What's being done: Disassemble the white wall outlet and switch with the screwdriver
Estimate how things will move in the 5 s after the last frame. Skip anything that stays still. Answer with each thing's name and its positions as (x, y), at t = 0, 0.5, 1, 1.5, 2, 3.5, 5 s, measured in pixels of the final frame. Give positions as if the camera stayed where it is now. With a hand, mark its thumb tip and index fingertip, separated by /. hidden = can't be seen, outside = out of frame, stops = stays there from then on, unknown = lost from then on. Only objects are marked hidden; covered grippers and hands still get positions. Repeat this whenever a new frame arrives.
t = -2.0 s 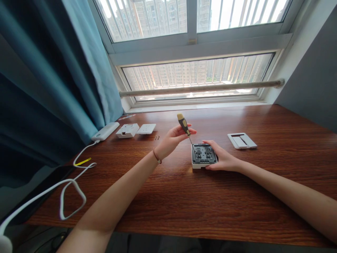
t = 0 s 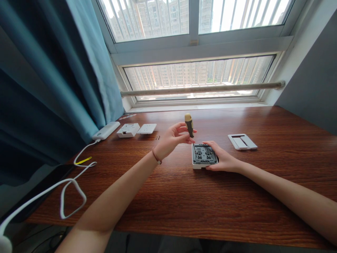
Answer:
yellow and grey screwdriver: (191, 131) (183, 133) (189, 130) (181, 134) (190, 131) (184, 132) (189, 140)
left hand: (192, 135)/(193, 128) (194, 135)/(193, 130) (193, 135)/(193, 127) (194, 138)/(192, 127) (194, 137)/(193, 128) (196, 138)/(191, 137) (200, 143)/(196, 146)
right hand: (208, 169)/(203, 143) (208, 170)/(203, 143) (208, 170)/(203, 144) (208, 169)/(203, 144) (208, 169)/(203, 144) (197, 153)/(196, 150) (200, 140)/(200, 140)

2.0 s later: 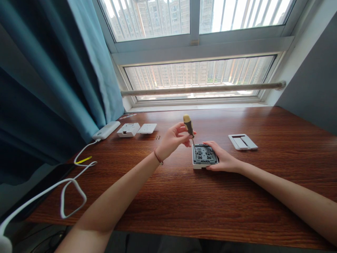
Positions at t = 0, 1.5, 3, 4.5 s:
yellow and grey screwdriver: (190, 131) (184, 132) (189, 140) (166, 123)
left hand: (194, 137)/(193, 128) (197, 138)/(191, 137) (200, 143)/(197, 146) (173, 123)/(171, 128)
right hand: (208, 169)/(203, 144) (197, 153)/(196, 150) (201, 140)/(200, 140) (210, 144)/(210, 136)

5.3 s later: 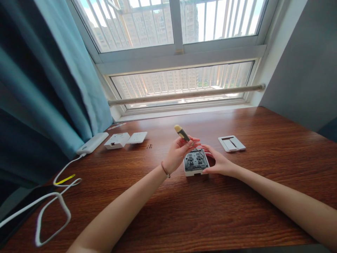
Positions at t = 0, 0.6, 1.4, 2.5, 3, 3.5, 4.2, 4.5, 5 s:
yellow and grey screwdriver: (185, 138) (186, 138) (202, 140) (199, 138) (195, 135) (193, 136) (198, 136) (193, 137) (194, 136)
left hand: (193, 142)/(193, 140) (194, 143)/(195, 141) (210, 147)/(206, 143) (210, 145)/(204, 140) (200, 142)/(202, 132) (204, 142)/(199, 141) (203, 144)/(202, 139) (204, 143)/(201, 130) (199, 140)/(200, 131)

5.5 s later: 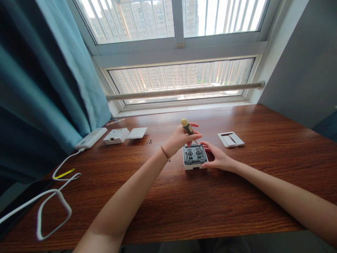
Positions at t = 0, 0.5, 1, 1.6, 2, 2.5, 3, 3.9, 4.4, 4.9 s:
yellow and grey screwdriver: (190, 131) (193, 132) (195, 130) (192, 131) (199, 131) (192, 131) (194, 132) (193, 133) (183, 133) (185, 136)
left hand: (202, 136)/(200, 128) (203, 138)/(200, 130) (200, 134)/(201, 125) (202, 134)/(200, 126) (203, 136)/(203, 129) (202, 134)/(200, 126) (204, 139)/(202, 130) (205, 140)/(201, 134) (192, 128)/(186, 134) unknown
right hand: (203, 168)/(200, 143) (203, 168)/(200, 143) (203, 167)/(200, 143) (203, 167)/(200, 143) (203, 168)/(199, 143) (203, 167)/(200, 143) (202, 167)/(199, 143) (203, 167)/(199, 144) (205, 152)/(202, 152) (202, 151)/(202, 153)

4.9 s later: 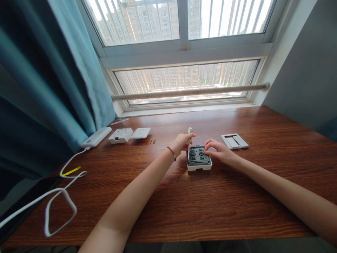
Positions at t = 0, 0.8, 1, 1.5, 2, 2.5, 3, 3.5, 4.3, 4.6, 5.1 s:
yellow and grey screwdriver: (189, 137) (193, 141) (195, 142) (195, 142) (196, 138) (195, 135) (154, 140) (155, 140) (200, 161) (205, 162) (220, 155)
small metal screw: hidden hidden hidden (204, 150) (209, 145) (204, 137) hidden hidden (157, 143) stops
right hand: (206, 152)/(206, 154) (207, 151)/(206, 153) (207, 151)/(206, 153) (208, 149)/(206, 151) (212, 142)/(211, 144) (217, 141)/(215, 140) (215, 144)/(214, 146) (215, 145)/(214, 148) (206, 168)/(203, 156) (211, 155)/(209, 156) (211, 152)/(214, 154)

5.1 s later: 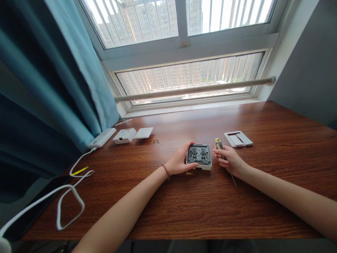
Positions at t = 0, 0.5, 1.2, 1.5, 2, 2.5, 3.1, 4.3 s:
yellow and grey screwdriver: (223, 154) (222, 154) (229, 146) (232, 143) (225, 148) (223, 149) (222, 149) (227, 147)
dark grey switch mechanism plate: (199, 155) (200, 155) (212, 142) (216, 138) (209, 150) (208, 152) (211, 154) (211, 154)
white plastic switch back box: (201, 167) (204, 167) (199, 158) (197, 155) (181, 143) (188, 145) (196, 151) (199, 142)
left hand: (198, 166)/(196, 143) (200, 168)/(196, 144) (205, 172)/(198, 146) (206, 167)/(204, 166) (181, 146)/(179, 146) (188, 154)/(185, 153) (181, 143)/(185, 142) (200, 157)/(188, 134)
right hand: (214, 150)/(217, 152) (212, 151)/(216, 153) (219, 142)/(224, 144) (222, 138)/(228, 140) (214, 148)/(221, 151) (213, 149)/(218, 152) (213, 148)/(212, 150) (219, 139)/(219, 147)

